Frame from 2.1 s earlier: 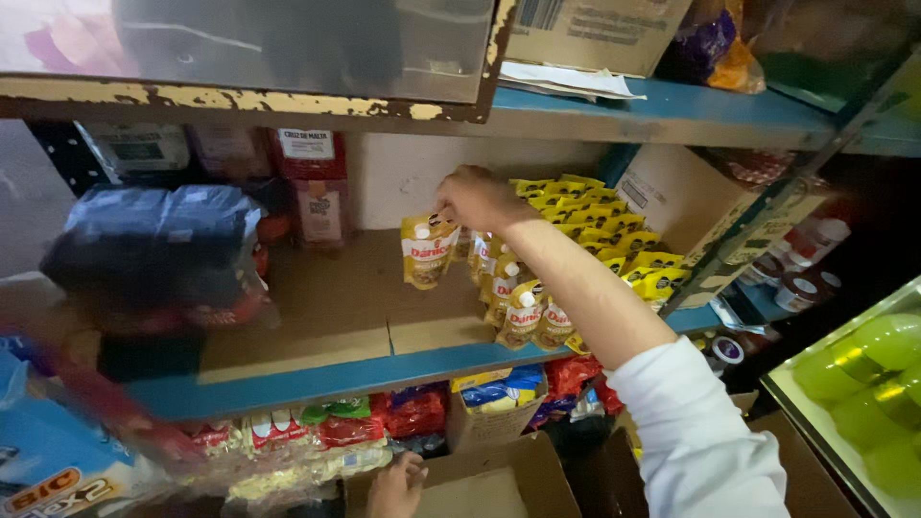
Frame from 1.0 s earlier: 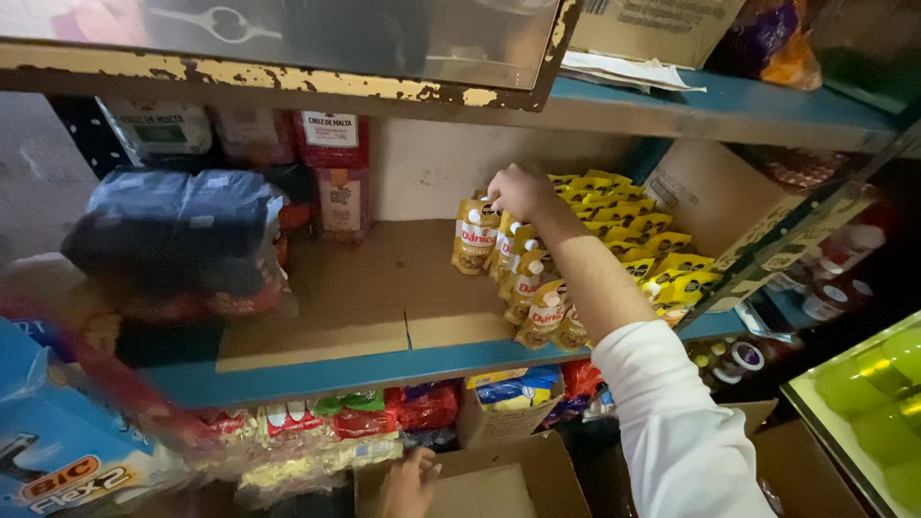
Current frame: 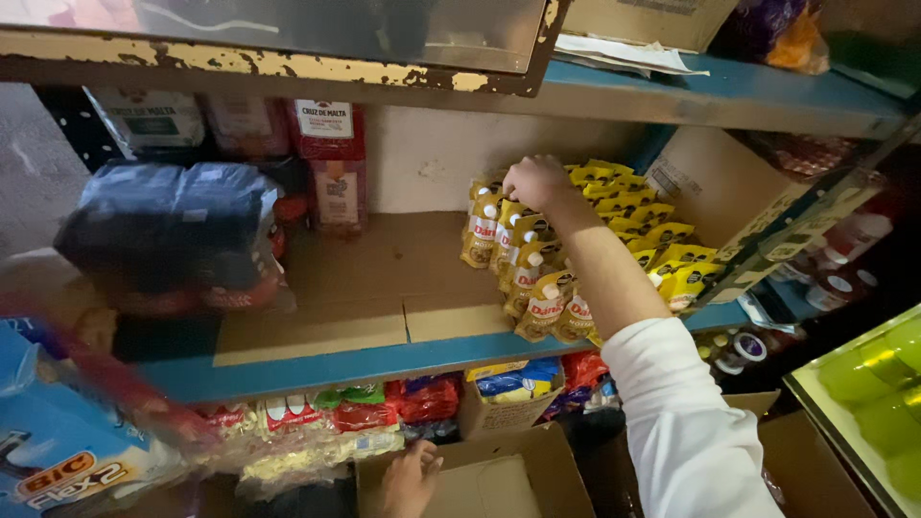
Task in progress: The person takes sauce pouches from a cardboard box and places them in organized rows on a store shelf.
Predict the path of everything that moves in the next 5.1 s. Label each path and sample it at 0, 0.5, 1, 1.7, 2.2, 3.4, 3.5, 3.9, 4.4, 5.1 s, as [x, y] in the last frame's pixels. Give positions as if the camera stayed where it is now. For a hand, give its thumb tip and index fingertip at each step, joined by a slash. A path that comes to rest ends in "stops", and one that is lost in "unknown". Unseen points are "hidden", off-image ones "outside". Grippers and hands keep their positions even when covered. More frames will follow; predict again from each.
bright yellow Dánica mayonnaise pouch: hidden outside outside outside outside outside outside outside [525, 503] [514, 517]
left hand: [444, 449]/[436, 453] [439, 459]/[435, 455] [440, 463]/[437, 459] [444, 486]/[440, 471] [454, 485]/[450, 471] outside/[435, 505] outside/[432, 503] [446, 512]/[439, 498] [496, 495]/[488, 492] [481, 478]/[481, 488]
right hand: [516, 196]/[507, 200] [512, 200]/[503, 202] [533, 195]/[545, 187] [622, 502]/[623, 489] outside outside outside outside/[534, 515] outside/[539, 493] outside/[532, 514]

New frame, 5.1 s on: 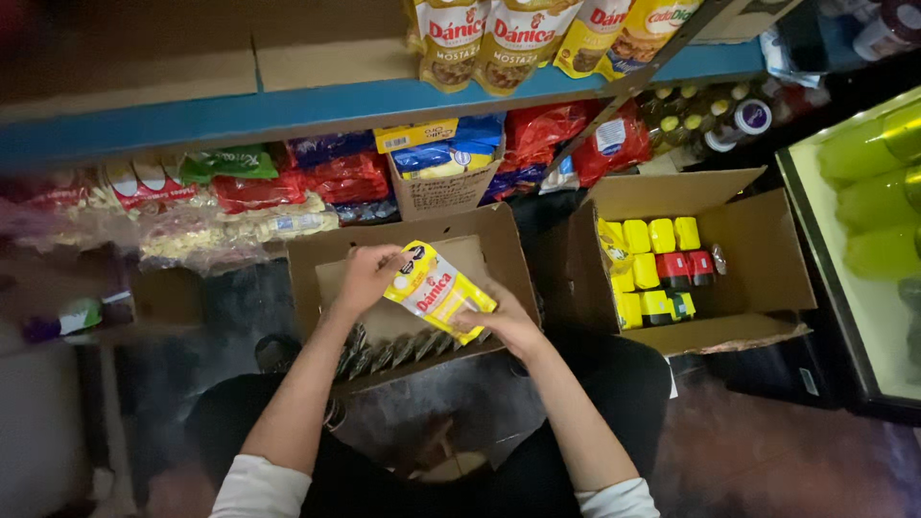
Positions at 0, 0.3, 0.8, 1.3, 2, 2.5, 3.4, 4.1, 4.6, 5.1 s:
bright yellow Dánica mayonnaise pouch: [439, 292] [431, 315] [491, 271] [484, 266] [485, 262] [485, 261] [468, 280] [468, 277] [492, 244] [493, 229]
left hand: [408, 258]/[409, 266] [414, 274]/[412, 273] [482, 308]/[463, 273] [461, 290]/[453, 276] [462, 289]/[453, 268] [460, 285]/[461, 283] [451, 294]/[444, 287] [448, 294]/[440, 280] [468, 290]/[467, 274] [451, 267]/[456, 245]
right hand: [453, 312]/[463, 288] [444, 342]/[434, 330] [484, 269]/[472, 269] [469, 274]/[463, 271] [476, 270]/[468, 267] [472, 271]/[466, 267] [455, 276]/[451, 275] [453, 277]/[451, 274] [451, 285]/[474, 262] [469, 276]/[485, 240]

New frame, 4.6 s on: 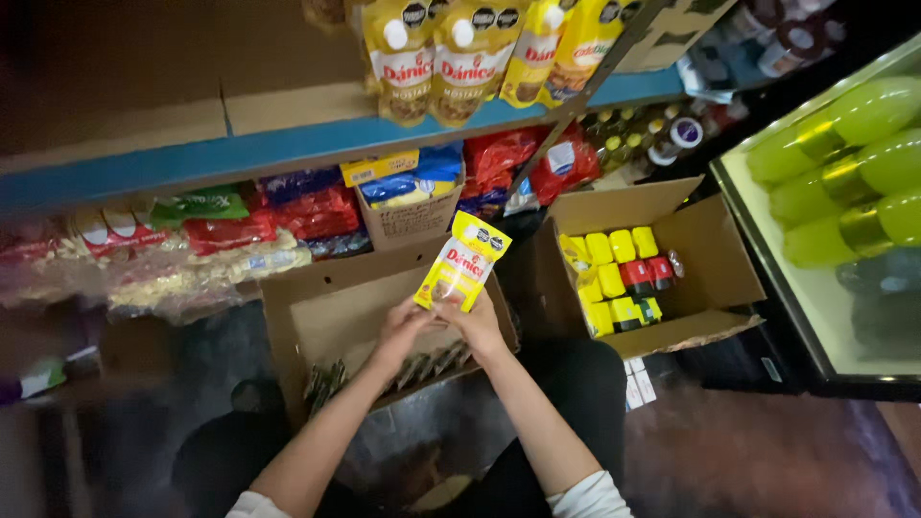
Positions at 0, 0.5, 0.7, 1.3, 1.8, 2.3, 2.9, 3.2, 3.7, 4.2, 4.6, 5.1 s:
bright yellow Dánica mayonnaise pouch: [462, 263] [461, 249] [495, 191] [518, 92] [536, 126] [522, 76] [521, 71] [519, 70] [520, 66] stops
left hand: [443, 310]/[441, 296] [425, 289]/[428, 269] [425, 294]/[427, 281] [424, 291]/[425, 284] [428, 296]/[431, 291] [432, 297]/[433, 289] stops
right hand: [426, 306]/[446, 283] [442, 295]/[455, 260] [471, 233]/[499, 185] [495, 123]/[531, 81] [519, 119]/[539, 99] [508, 110]/[545, 72] [505, 115]/[512, 94] [473, 121]/[509, 97] [446, 111]/[502, 103] stops

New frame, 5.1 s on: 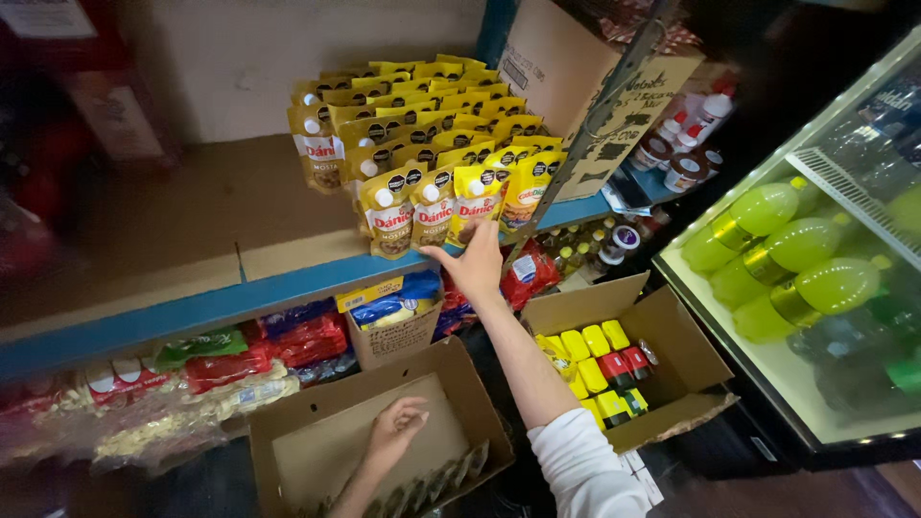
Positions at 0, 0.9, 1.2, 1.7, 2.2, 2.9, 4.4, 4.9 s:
bright yellow Dánica mayonnaise pouch: [476, 206] [520, 199] stops
white Hellmann's pouch: hidden hidden hidden hidden hidden hidden [313, 250] [297, 178]
left hand: [425, 412]/[428, 406] [427, 410]/[430, 403] [422, 413]/[420, 406] [384, 418]/[376, 404] [348, 423]/[337, 409] [337, 434]/[320, 418] [369, 413]/[361, 391] [371, 408]/[366, 384]
right hand: [422, 244]/[465, 232] [499, 225]/[494, 230] [499, 262]/[498, 264] [452, 427]/[457, 422] [398, 477]/[392, 471] [337, 504]/[344, 505] [317, 184]/[322, 186] [299, 129]/[296, 132]

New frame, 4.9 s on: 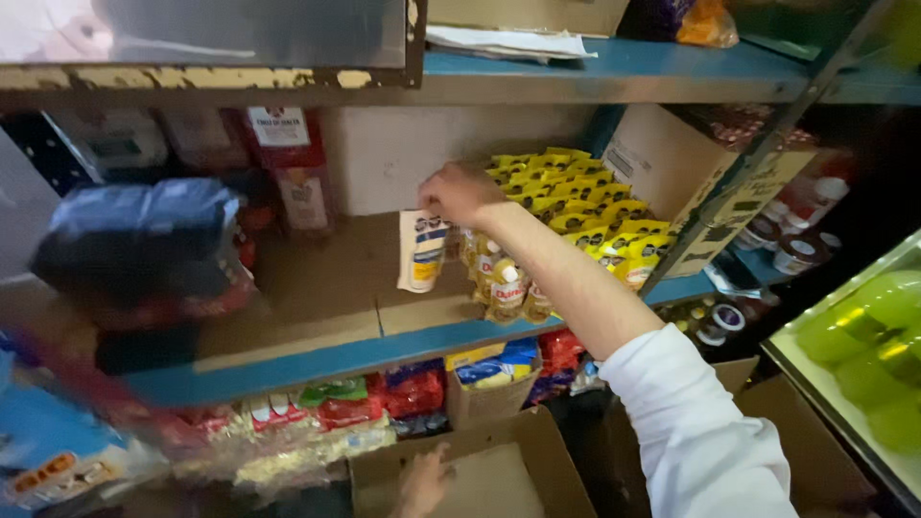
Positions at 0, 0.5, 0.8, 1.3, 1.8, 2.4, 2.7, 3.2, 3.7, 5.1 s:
white Hellmann's pouch: [422, 250] [443, 241] [455, 243] [453, 246] [443, 256] stops
white Hellmann's pouch: hidden hidden hidden hidden hidden hidden hidden outside outside [448, 257]
left hand: [455, 472]/[450, 445] [445, 474]/[440, 453] [446, 475]/[440, 454] [447, 480]/[441, 455] [415, 490]/[404, 457] [353, 513]/[345, 493] outside/[336, 505] outside outside/[283, 511] [443, 460]/[432, 444]
right hand: [429, 211]/[426, 214] [449, 208]/[450, 213] [466, 208]/[461, 210] [466, 209]/[459, 208] [451, 255]/[452, 247] outside outside outside outside [451, 220]/[451, 218]

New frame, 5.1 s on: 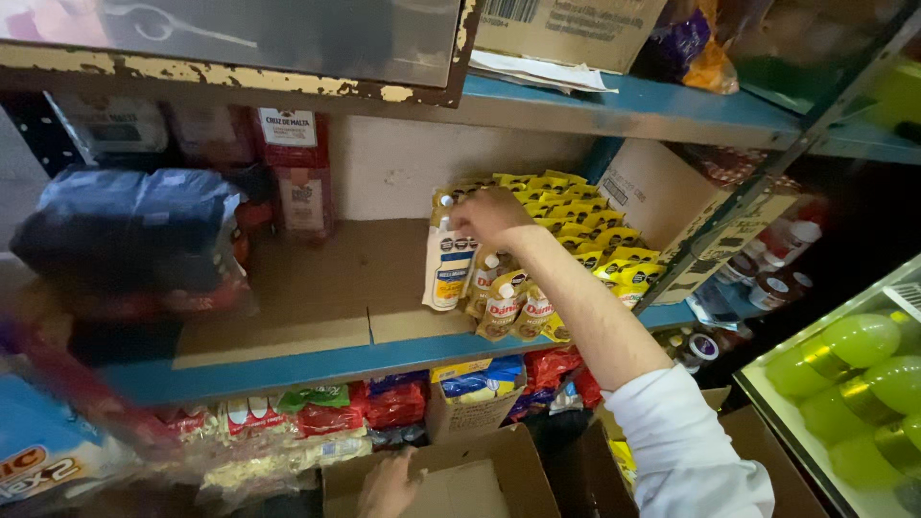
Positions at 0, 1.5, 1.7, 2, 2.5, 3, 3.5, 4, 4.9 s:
white Hellmann's pouch: [450, 269] [488, 294] stops
white Hellmann's pouch: hidden outside outside outside outside outside outside [566, 486] [451, 279]
left hand: [426, 472]/[416, 455] [407, 497]/[395, 491] [408, 500]/[393, 493] [416, 502]/[402, 482] [410, 506]/[397, 485] [410, 505]/[394, 486] [405, 509]/[400, 505] [412, 496]/[401, 474] [406, 492]/[403, 472]
right hand: [456, 233]/[457, 232] [511, 424]/[519, 422] [541, 491]/[548, 499] outside outside outside outside [563, 458]/[569, 459] [460, 236]/[460, 239]

